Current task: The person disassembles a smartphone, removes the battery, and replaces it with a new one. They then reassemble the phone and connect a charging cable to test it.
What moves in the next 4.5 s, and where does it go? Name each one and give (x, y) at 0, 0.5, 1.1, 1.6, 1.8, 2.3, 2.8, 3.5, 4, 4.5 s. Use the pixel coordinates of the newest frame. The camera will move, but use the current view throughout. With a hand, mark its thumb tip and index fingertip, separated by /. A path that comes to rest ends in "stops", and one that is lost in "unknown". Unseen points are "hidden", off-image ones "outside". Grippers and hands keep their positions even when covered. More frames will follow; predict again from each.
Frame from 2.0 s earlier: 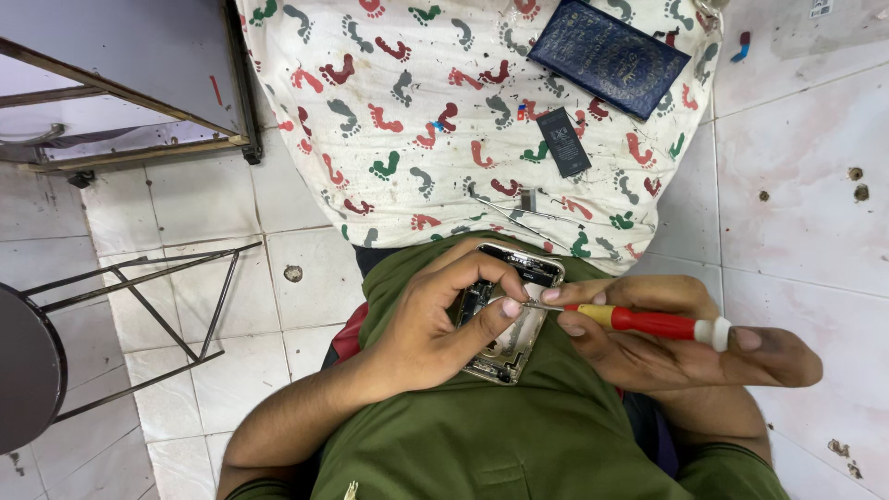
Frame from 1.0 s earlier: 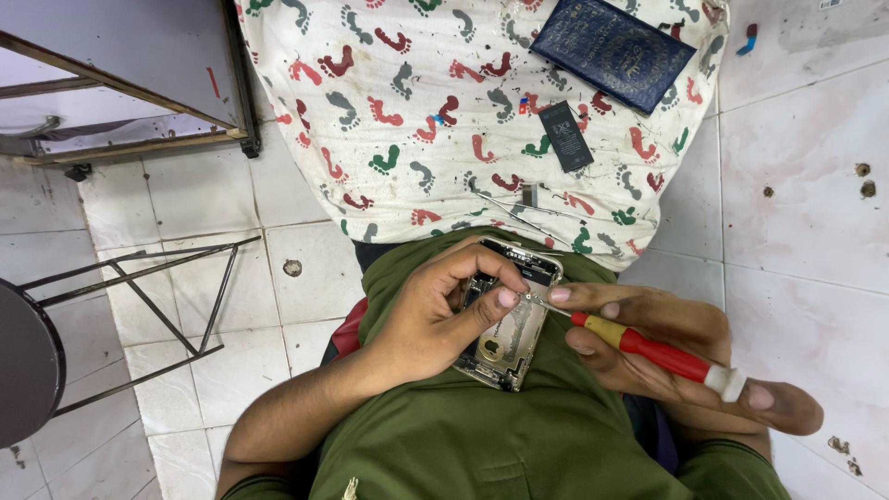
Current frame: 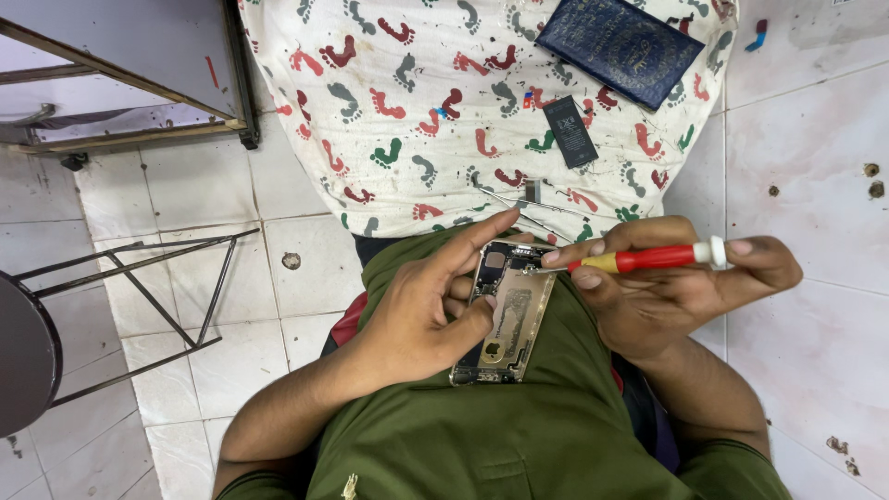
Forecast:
red and yellow screwdriver: (633, 260) (637, 263) (651, 250) (669, 246) (669, 243) (668, 240) (639, 270) (626, 277) (651, 250) (644, 236)
left hand: (481, 310)/(508, 209) (480, 330)/(512, 214) (478, 324)/(517, 222) (478, 325)/(516, 226) (479, 326)/(512, 226) (479, 322)/(506, 224) (484, 325)/(505, 222) (494, 323)/(514, 232) (480, 336)/(508, 221) (480, 340)/(512, 225)
right hand: (581, 259)/(692, 246) (584, 259)/(698, 240) (608, 250)/(732, 241) (616, 242)/(743, 236) (622, 238)/(748, 227) (623, 241)/(746, 222) (594, 265)/(708, 237) (575, 271)/(691, 255) (596, 249)/(728, 226) (606, 239)/(731, 221)

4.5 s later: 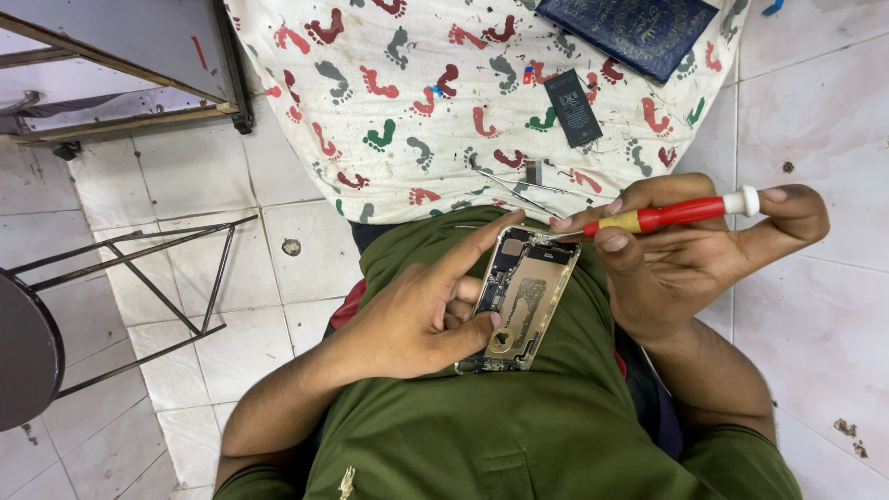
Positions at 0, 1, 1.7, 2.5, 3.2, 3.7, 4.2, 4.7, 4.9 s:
opened smartphone housing: (520, 300) (517, 299) (530, 310) (539, 318) (539, 317) (536, 312) (520, 285) (511, 269) (512, 268)
red and yellow screwdriver: (650, 218) (679, 206) (705, 209) (718, 273) (719, 287) (711, 282) (661, 290) (644, 276) (656, 268)
left hand: (480, 327)/(512, 208) (484, 317)/(498, 192) (501, 320)/(494, 194) (513, 344)/(499, 209) (509, 348)/(504, 219) (507, 332)/(505, 209) (495, 307)/(479, 186) (486, 288)/(463, 171) (481, 287)/(463, 170)
right hand: (611, 221)/(743, 200) (636, 214)/(777, 188) (659, 214)/(799, 201) (639, 260)/(641, 254) (650, 262)/(686, 242) (642, 262)/(654, 249) (615, 288)/(717, 245) (600, 280)/(718, 226) (612, 272)/(731, 217)

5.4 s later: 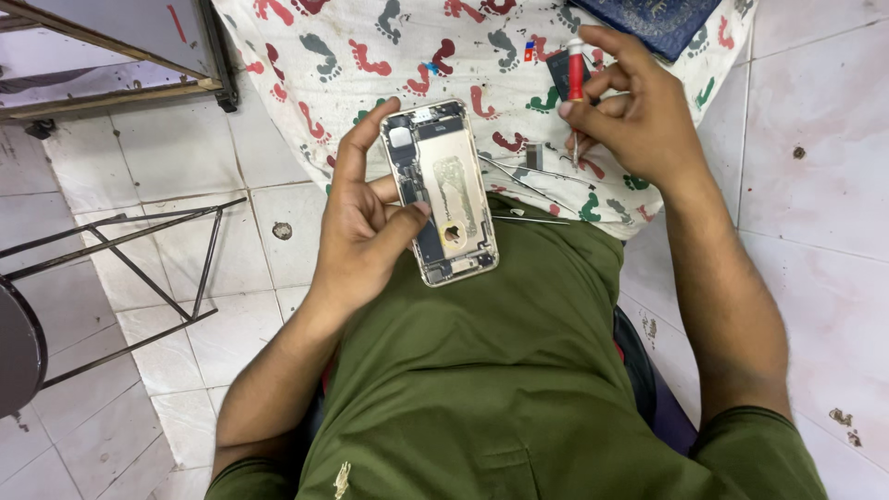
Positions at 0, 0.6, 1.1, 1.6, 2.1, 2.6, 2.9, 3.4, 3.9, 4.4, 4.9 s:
opened smartphone housing: (440, 193) (461, 176) (496, 201) (502, 199) (526, 222) (525, 218) (532, 228) (516, 230) (473, 196) (499, 225) (510, 245)
red and yellow screwdriver: (575, 94) (602, 121) (683, 237) (670, 270) (714, 265) (666, 294) (683, 303) (664, 111) (566, 126) (570, 141) (570, 141)
left hand: (416, 212)/(383, 103) (464, 227)/(478, 195) (528, 287)/(516, 253) (524, 277)/(522, 254) (519, 288)/(519, 262) (531, 290)/(529, 270) (524, 284)/(526, 270) (497, 265)/(502, 258) (465, 220)/(470, 216) (501, 265)/(503, 254) (517, 281)/(522, 266)
right hand: (567, 108)/(587, 27) (588, 126)/(672, 58) (627, 231)/(742, 181) (649, 259)/(656, 220) (657, 278)/(690, 229) (775, 287)/(625, 273) (781, 302)/(623, 250) (643, 135)/(694, 42) (554, 147)/(564, 95) (523, 279)/(525, 263) (535, 270)/(545, 264)

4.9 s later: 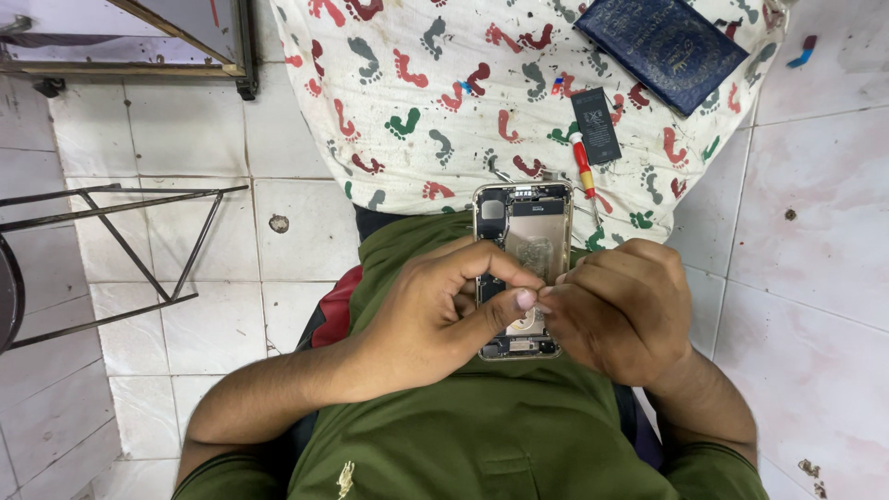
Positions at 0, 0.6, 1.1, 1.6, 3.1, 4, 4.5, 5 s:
opened smartphone housing: (522, 265) (547, 260) (557, 261) (563, 270) (569, 289) (504, 294) (484, 276) (482, 271)
left hand: (526, 301)/(532, 287) (514, 320)/(491, 188) (513, 312)/(493, 224) (508, 312)/(504, 239) (519, 338)/(545, 251) (485, 277)/(508, 231) (465, 258)/(483, 217) (460, 250)/(478, 212)
right hand: (541, 293)/(553, 287) (532, 273)/(555, 270) (541, 296)/(552, 280) (542, 304)/(564, 290) (557, 313)/(598, 243) (615, 209)/(626, 175) (570, 241)/(567, 223) (576, 208)/(579, 195)

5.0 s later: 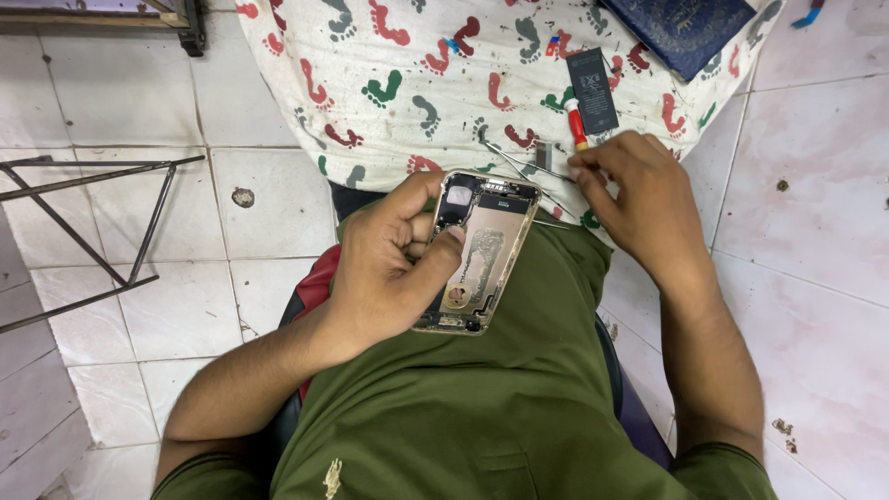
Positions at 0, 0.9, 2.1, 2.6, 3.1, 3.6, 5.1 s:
opened smartphone housing: (476, 253) (501, 259) (513, 264) (513, 271) (480, 232) (478, 220) (521, 264)
small rectangular metal phone part: (543, 156) (600, 197) (511, 300) (521, 300) (552, 277) (472, 293) (531, 274)
left hand: (452, 231)/(471, 189) (469, 251)/(475, 192) (488, 299)/(493, 236) (488, 294)/(496, 232) (454, 225)/(456, 153) (456, 203)/(463, 138) (485, 312)/(490, 168)
right hand: (568, 180)/(570, 166) (601, 203)/(616, 190) (530, 332)/(521, 318) (544, 316)/(547, 313) (566, 295)/(546, 275) (490, 326)/(469, 306) (544, 280)/(547, 260)

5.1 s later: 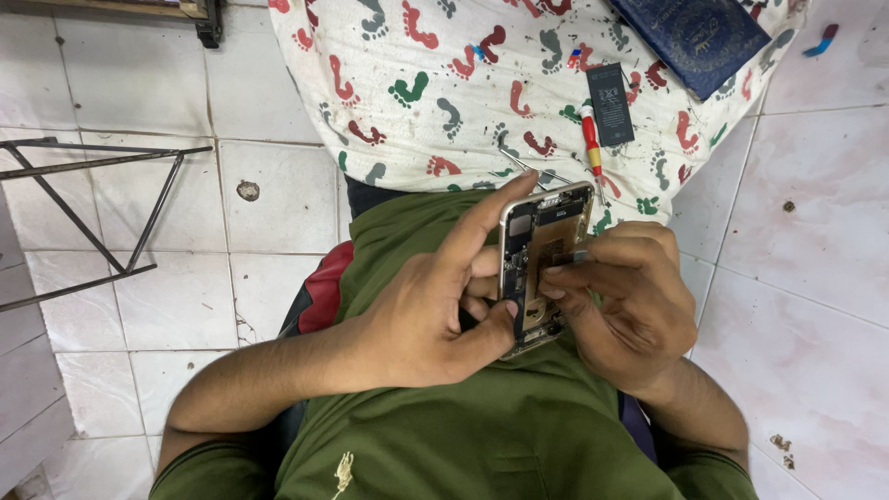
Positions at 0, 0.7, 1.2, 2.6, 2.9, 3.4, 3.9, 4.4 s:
opened smartphone housing: (540, 268) (543, 266) (550, 254) (551, 247) (549, 246) (546, 244) (546, 243) (543, 249)
small rectangular metal phone part: (547, 279) (551, 289) (554, 308) (566, 313) (562, 311) (556, 305) (555, 303) (557, 285)
left hand: (500, 314)/(516, 173) (490, 238)/(534, 157) (515, 279)/(536, 165) (533, 316)/(512, 147) (528, 322)/(516, 148) (526, 316)/(511, 154) (530, 311)/(516, 151) (535, 325)/(511, 195)
right hand: (558, 286)/(563, 267) (557, 305)/(564, 287) (565, 322)/(570, 295) (597, 318)/(604, 292) (589, 311)/(600, 286) (577, 309)/(586, 282) (579, 311)/(585, 284) (572, 300)/(589, 281)

